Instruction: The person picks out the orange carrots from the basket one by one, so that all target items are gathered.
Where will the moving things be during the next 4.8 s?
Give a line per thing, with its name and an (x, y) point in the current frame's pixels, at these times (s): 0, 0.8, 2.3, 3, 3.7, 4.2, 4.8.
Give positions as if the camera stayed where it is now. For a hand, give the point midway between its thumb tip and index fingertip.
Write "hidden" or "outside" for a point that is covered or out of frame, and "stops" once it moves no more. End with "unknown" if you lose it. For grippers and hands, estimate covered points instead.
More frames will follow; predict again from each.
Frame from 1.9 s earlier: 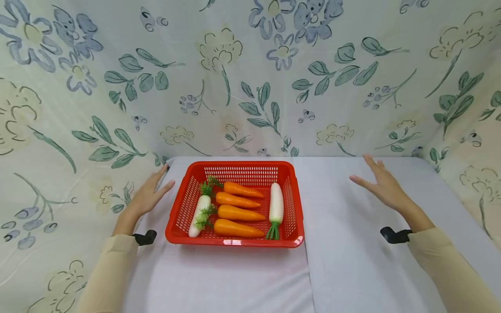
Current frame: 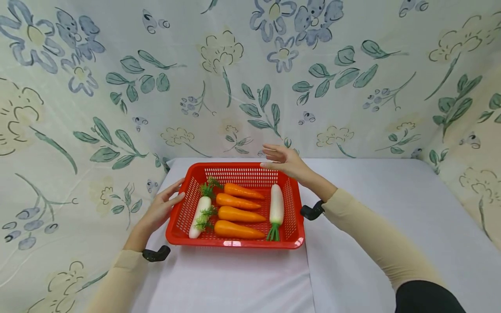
orange carrot: (242, 191) (242, 191) (239, 190) (240, 177) (294, 157) (327, 161) (337, 178)
right hand: (267, 155) (241, 176) (239, 190) (242, 177) (295, 156) (329, 160) (341, 178)

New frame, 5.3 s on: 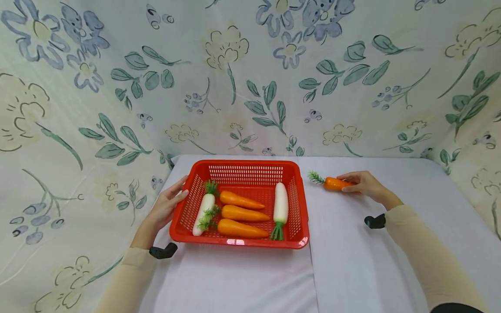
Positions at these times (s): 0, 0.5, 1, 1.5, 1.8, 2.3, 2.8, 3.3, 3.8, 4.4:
right hand: (344, 184) (345, 184) (345, 185) (336, 164) (320, 152) (284, 147) (250, 164) (234, 179) (231, 192) (232, 200)

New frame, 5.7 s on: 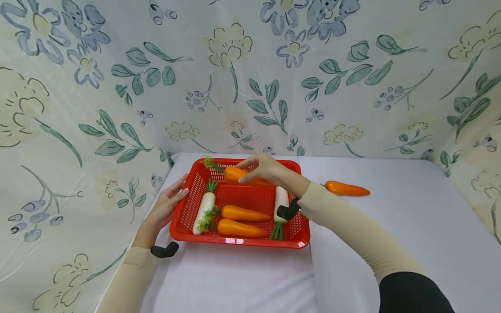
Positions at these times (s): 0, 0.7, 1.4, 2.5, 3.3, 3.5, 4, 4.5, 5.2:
orange carrot: (245, 177) (296, 170) (335, 184) (348, 205) stops
right hand: (241, 175) (290, 169) (330, 181) (345, 204) (345, 205) (345, 201) (325, 168) (283, 166) (239, 183)

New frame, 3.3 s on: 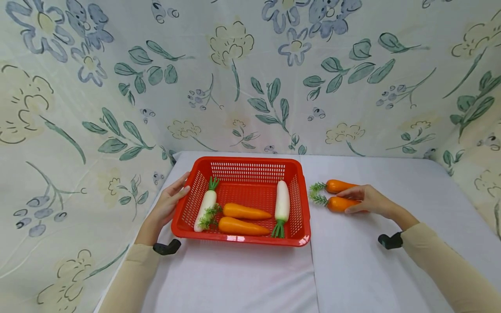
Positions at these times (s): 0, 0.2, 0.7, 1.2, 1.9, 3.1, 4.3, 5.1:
orange carrot: (244, 212) (244, 212) (244, 212) (244, 212) (244, 212) (245, 212) (261, 187) (323, 193)
right hand: (346, 204) (346, 200) (326, 166) (284, 165) (241, 182) (235, 210) (253, 184) (315, 191)

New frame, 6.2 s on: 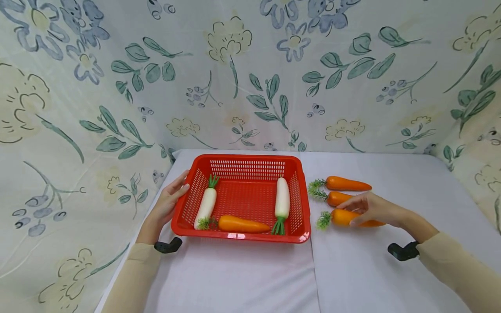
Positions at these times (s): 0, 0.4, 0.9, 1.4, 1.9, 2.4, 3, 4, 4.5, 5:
right hand: (347, 216) (346, 219) (345, 219) (345, 217) (349, 203) (332, 180) (287, 168) (229, 189) (226, 202) (228, 214)

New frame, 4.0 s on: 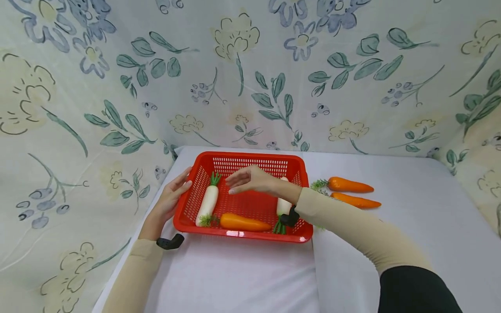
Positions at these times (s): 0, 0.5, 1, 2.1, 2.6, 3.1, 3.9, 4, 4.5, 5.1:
orange carrot: (243, 223) (243, 223) (243, 223) (243, 217) (248, 201) (278, 187) (330, 198) (334, 201) (354, 218) (358, 232)
right hand: (232, 187) (229, 201) (231, 212) (232, 217) (238, 200) (268, 185) (320, 197) (325, 200) (347, 217) (352, 230)

